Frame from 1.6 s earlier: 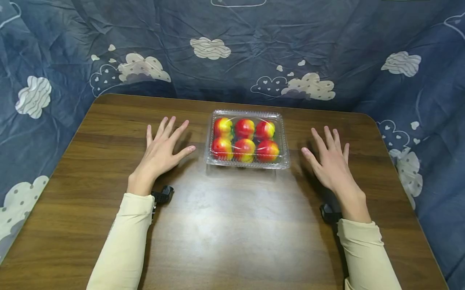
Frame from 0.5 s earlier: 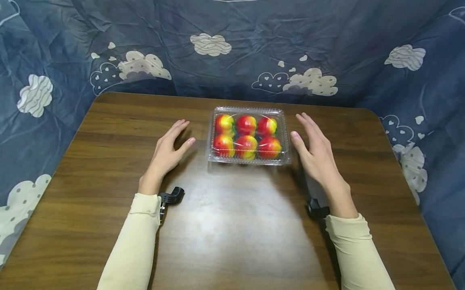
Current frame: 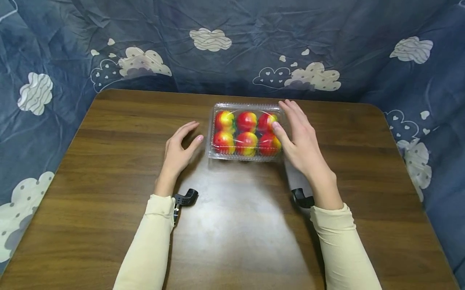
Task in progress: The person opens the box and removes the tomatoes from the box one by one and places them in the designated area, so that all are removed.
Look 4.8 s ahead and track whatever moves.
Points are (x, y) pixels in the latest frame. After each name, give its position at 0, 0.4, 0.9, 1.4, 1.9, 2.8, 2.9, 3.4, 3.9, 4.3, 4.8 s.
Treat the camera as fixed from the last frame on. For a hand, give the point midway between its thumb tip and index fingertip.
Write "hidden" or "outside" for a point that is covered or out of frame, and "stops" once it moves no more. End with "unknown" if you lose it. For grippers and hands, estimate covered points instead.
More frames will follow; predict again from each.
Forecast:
left hand: (207, 130) (211, 136) (212, 142) (213, 148) (214, 152) stops
right hand: (281, 115) (264, 129) (253, 139) (251, 143) (251, 146) (251, 146) (251, 147) (251, 147) (250, 145) (253, 145) (260, 137)

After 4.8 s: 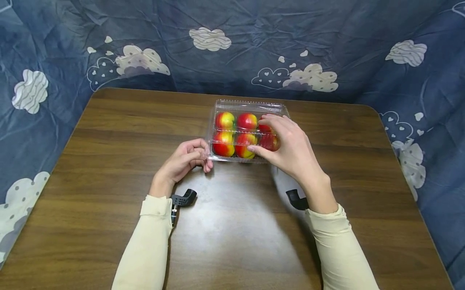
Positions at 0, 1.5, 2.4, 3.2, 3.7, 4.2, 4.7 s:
clear plastic clamshell box: (248, 130) (250, 124) (251, 119) stops
right hand: (260, 137) (293, 94) (297, 101) (294, 102) (293, 101) (286, 109) (287, 110)

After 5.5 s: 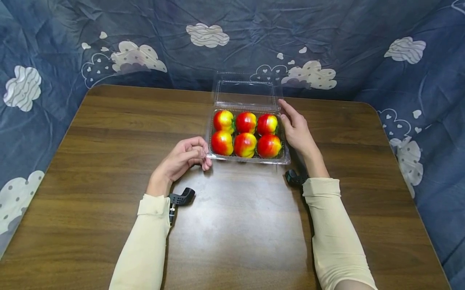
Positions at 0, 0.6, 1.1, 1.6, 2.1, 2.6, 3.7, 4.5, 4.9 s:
red and yellow tomato: (269, 146) (269, 146) (269, 146) (269, 146) (269, 146) (269, 146) (269, 145) (274, 133) (286, 125)
left hand: (212, 153) (212, 153) (211, 152) (208, 144) (210, 134) (212, 128) (219, 124) stops
right hand: (285, 109) (287, 108) (289, 106) (294, 103) (286, 107) (288, 119) (273, 144) (282, 130) (298, 118)

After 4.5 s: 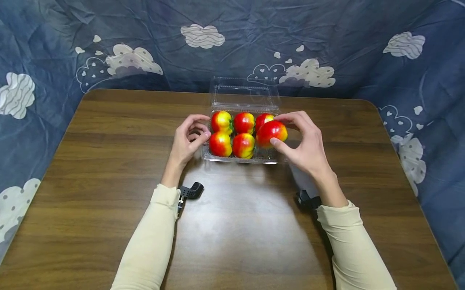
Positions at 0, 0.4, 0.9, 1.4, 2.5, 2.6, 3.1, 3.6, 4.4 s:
red and yellow tomato: (272, 134) (284, 126) (293, 122) (301, 121) (306, 123) (304, 124) (299, 129) stops
right hand: (281, 130) (296, 118) (301, 112) (307, 112) (309, 117) (307, 118) (301, 124) (298, 127) (301, 122)

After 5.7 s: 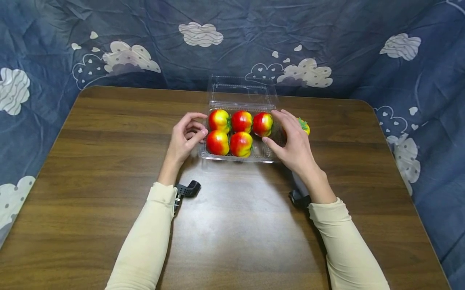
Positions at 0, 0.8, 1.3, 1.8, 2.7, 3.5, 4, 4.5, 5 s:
red and yellow tomato: (263, 123) (264, 129) (265, 130) (268, 124) (280, 120) (298, 117) (317, 115) (327, 117) (325, 123)
right hand: (274, 126) (273, 131) (274, 131) (279, 123) (288, 117) (301, 111) (319, 108) (330, 110) (329, 117)

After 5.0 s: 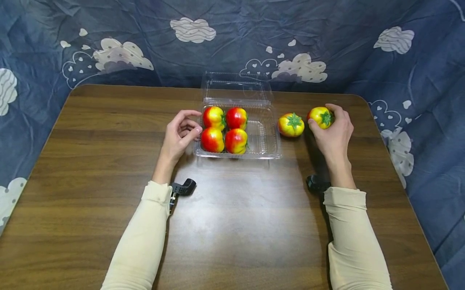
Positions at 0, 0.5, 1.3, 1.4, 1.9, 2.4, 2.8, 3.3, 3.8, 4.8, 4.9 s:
red and yellow tomato: (236, 141) (236, 141) (236, 141) (236, 141) (236, 141) (236, 141) (236, 141) (236, 141) (239, 141) (252, 127) (257, 124)
right hand: (324, 112) (323, 116) (335, 105) (332, 104) (310, 105) (282, 115) (257, 127) (247, 136) (246, 138) (260, 124) (264, 121)

